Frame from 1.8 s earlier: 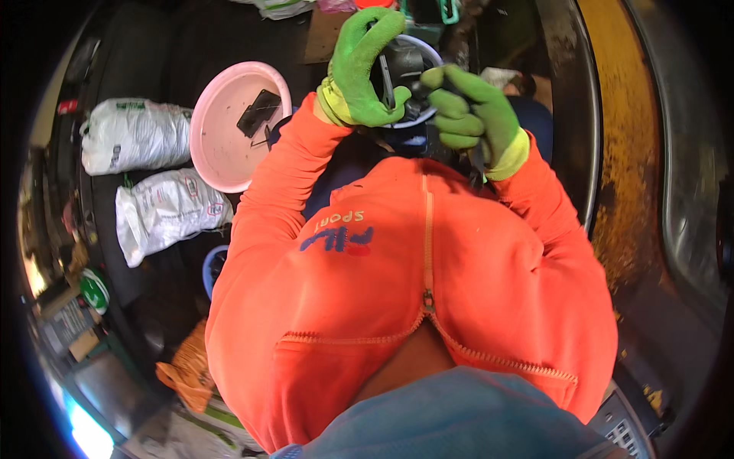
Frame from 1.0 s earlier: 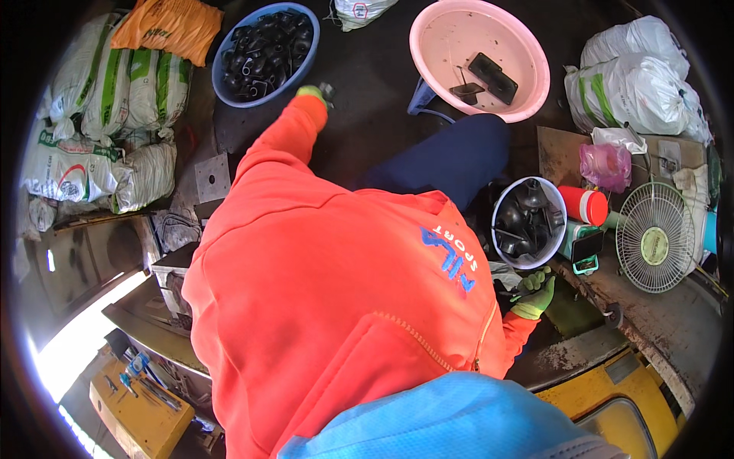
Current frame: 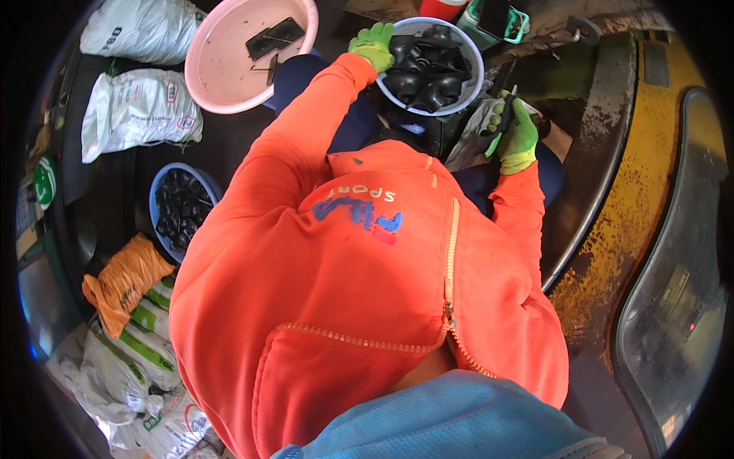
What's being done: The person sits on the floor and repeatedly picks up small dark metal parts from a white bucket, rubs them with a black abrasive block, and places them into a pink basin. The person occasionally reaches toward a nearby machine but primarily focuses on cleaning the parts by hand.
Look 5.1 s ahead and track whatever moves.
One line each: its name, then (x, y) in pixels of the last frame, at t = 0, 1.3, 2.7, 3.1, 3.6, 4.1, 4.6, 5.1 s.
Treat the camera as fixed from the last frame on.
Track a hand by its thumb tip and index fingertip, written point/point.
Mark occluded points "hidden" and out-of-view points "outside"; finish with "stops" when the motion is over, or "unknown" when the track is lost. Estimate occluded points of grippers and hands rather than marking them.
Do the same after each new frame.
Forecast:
black horn-shaped part with square flange: (400, 49) (468, 84) (466, 111) (502, 84) (475, 102) (500, 76) (487, 94) (465, 121)
small trimming knife with dark handle: (503, 120) (485, 121) hidden hidden hidden hidden hidden hidden
left hand: (389, 57)/(391, 27) (476, 98)/(486, 64) (440, 127)/(497, 121) (503, 113)/(514, 62) (475, 126)/(505, 97) (478, 96)/(526, 42) (488, 117)/(513, 78) (449, 144)/(492, 123)
right hand: (517, 100)/(503, 94) (507, 82)/(481, 75) (431, 117)/(449, 70) (478, 77)/(485, 49) (431, 131)/(439, 78) (447, 75)/(482, 37) (448, 99)/(460, 56) (430, 131)/(438, 83)

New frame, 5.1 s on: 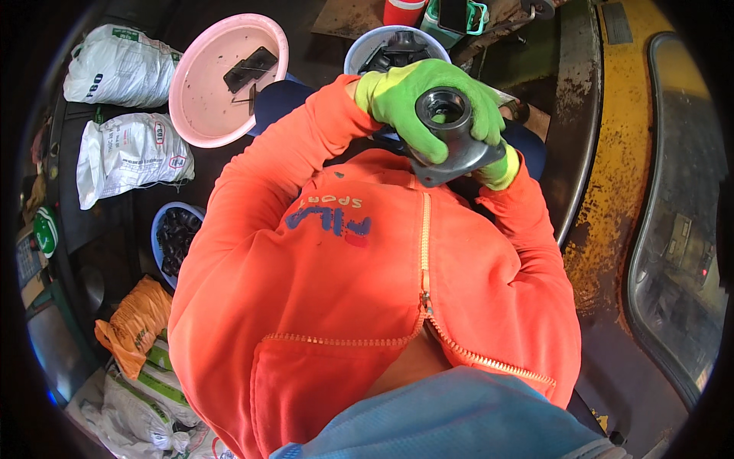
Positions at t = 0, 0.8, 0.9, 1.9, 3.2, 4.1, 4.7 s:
black horn-shaped part with square flange: (452, 134) (462, 117) (462, 119) (454, 143) (451, 154) (405, 44) (423, 80)
small trimming knife with dark handle: hidden hidden hidden hidden hidden (474, 103) (485, 81)
left hand: (440, 158)/(476, 132) (467, 140)/(490, 102) (463, 143)/(488, 107) (439, 173)/(476, 145) (436, 179)/(477, 153) (454, 64)/(450, 48) (395, 42)/(440, 49)
right hand: (420, 146)/(421, 99) (419, 133)/(427, 82) (420, 137)/(425, 88) (419, 157)/(419, 108) (426, 157)/(412, 129) (495, 71)/(471, 58) (467, 72)/(476, 56)

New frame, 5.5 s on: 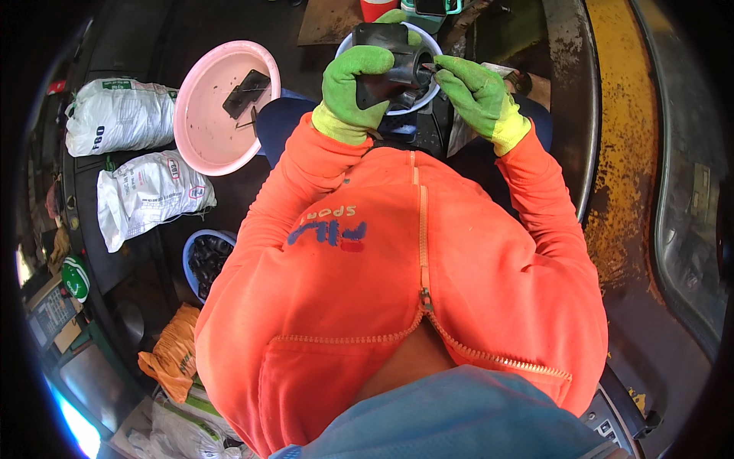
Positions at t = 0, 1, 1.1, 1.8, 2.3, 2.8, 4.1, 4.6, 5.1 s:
black horn-shaped part with square flange: (391, 63) (395, 50) (393, 49) (385, 74) (381, 64) (376, 45) (278, 226) hidden hidden
small trimming knife with dark handle: (444, 73) (452, 108) (455, 104) (443, 56) (434, 69) (425, 82) (458, 86) (458, 91) (481, 98)
left hand: (376, 58)/(402, 20) (413, 82)/(387, 11) (402, 72)/(383, 10) (366, 49)/(405, 30) (360, 50)/(400, 14) (388, 67)/outside (286, 230)/(283, 234) (219, 263)/(219, 261) (235, 139)/(236, 127)
right hand: (437, 81)/(431, 62) (443, 81)/(414, 98) (446, 70)/(414, 91) (428, 61)/(425, 38) (428, 74)/(421, 52) (421, 81)/(405, 74) (448, 55)/(435, 65) (449, 68)/(436, 71) (481, 76)/(469, 74)

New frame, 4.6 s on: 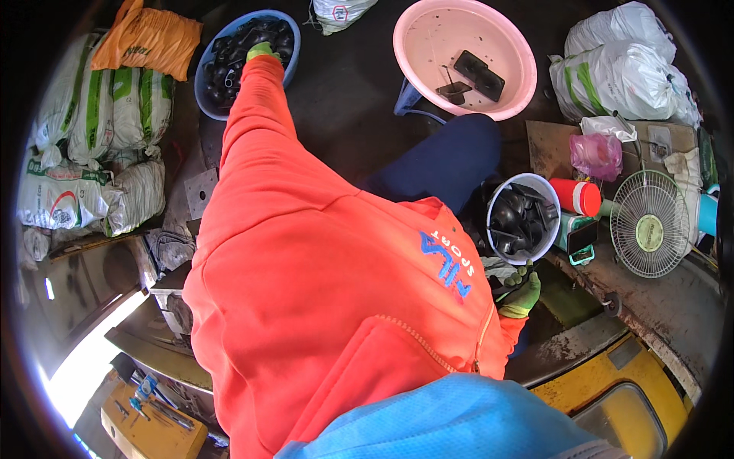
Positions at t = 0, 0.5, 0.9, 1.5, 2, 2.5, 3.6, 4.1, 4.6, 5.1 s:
black horn-shaped part with square flange: hidden hidden (510, 221) (550, 271) (558, 289) (552, 305) (557, 309) (539, 311) (567, 315) (553, 316)
small trimming knife with dark handle: (517, 282) (516, 301) (515, 298) (519, 298) (510, 298) hidden hidden hidden hidden hidden
left hand: (271, 60)/(272, 59) (455, 84)/(462, 82) (519, 229)/(525, 222) (538, 260)/(558, 257) (545, 302)/(578, 289) (538, 315)/(568, 307) (548, 315)/(574, 306) (528, 316)/(547, 319) (547, 319)/(588, 308) (541, 324)/(568, 322)
right hand: (535, 272)/(529, 261) (533, 297)/(532, 287) (533, 296)/(534, 287) (547, 290)/(545, 282) (540, 289)/(542, 271) (543, 307)/(564, 281) (546, 280)/(563, 277) (510, 288)/(543, 274) (557, 302)/(575, 291) (525, 292)/(568, 288)

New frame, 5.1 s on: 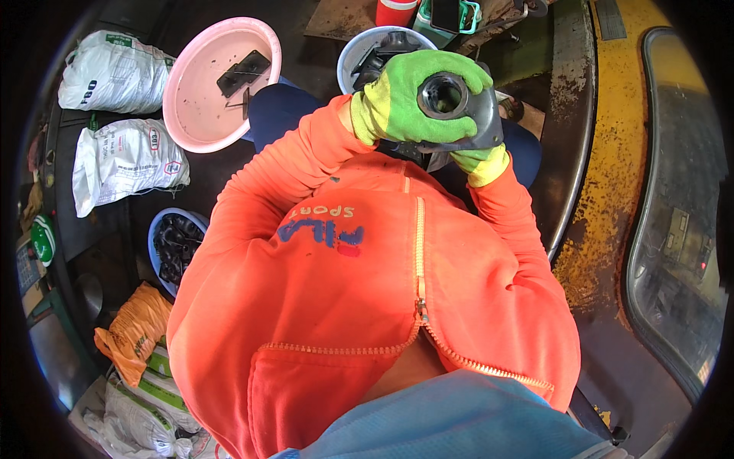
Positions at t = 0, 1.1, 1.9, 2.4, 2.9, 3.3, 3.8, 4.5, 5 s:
black horn-shaped part with square flange: (458, 108) (423, 67) (396, 92) (393, 81) (402, 61) (414, 65) (418, 70) (388, 69) (397, 62)
small trimming knife with dark handle: hidden (466, 105) (447, 85) (439, 94) (436, 98) (446, 131) (472, 103) (441, 80) (431, 88)
left hand: (464, 128)/(478, 89) (420, 52)/(425, 43) (386, 57)/(420, 61) (383, 65)/(410, 39) (394, 71)/(412, 12) (421, 100)/(419, 25) (426, 108)/(410, 30) (375, 59)/(404, 32) (392, 90)/(411, 18)
right hand: (412, 133)/(434, 70) (474, 72)/(455, 61) (447, 93)/(442, 76) (432, 101)/(431, 81) (430, 95)/(425, 79) (444, 101)/(414, 105) (467, 74)/(436, 76) (446, 81)/(438, 66) (427, 94)/(423, 76)

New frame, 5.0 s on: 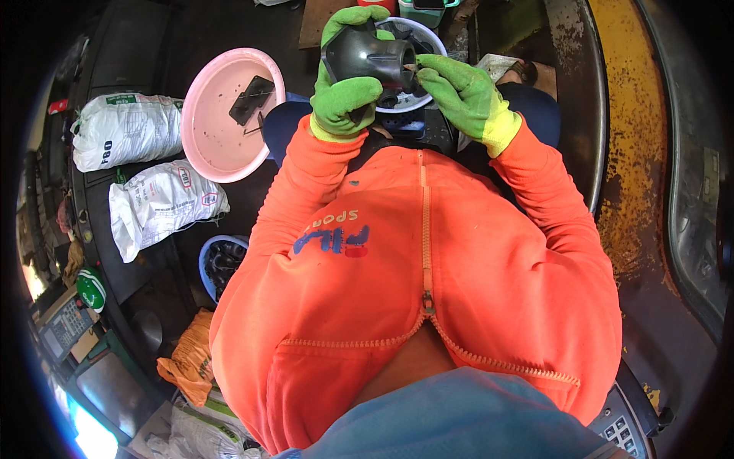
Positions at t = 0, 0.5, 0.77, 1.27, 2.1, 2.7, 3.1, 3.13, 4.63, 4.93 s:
black horn-shaped part with square flange: (369, 60) (373, 61) (304, 45) (277, 213) hidden hidden hidden hidden hidden hidden
small trimming knife with dark handle: (422, 72) (435, 115) (466, 39) (443, 73) (461, 72) (445, 94) (401, 100) (397, 108) (351, 82) (371, 54)
yellow and brown sliding machine door with window: (667, 172) (667, 172) (667, 172) (667, 172) (667, 172) (667, 172) (667, 172) (719, 232) (656, 393) (656, 393)
left hand: (373, 89)/(369, 12) (399, 93)/(360, 34) (324, 53)/(271, 2) (282, 219)/(281, 218) (265, 211)/(263, 208) (439, 110)/(450, 107) (402, 86)/(407, 93) (403, 87)/(409, 94) (347, 74)/(349, 70) (365, 37)/(374, 43)
right hand: (419, 80)/(411, 63) (422, 81)/(399, 94) (472, 4)/(441, 6) (424, 72)/(427, 70) (450, 69)/(446, 62) (556, 123)/(576, 98) (663, 404)/(662, 421) (663, 405)/(661, 423) unknown

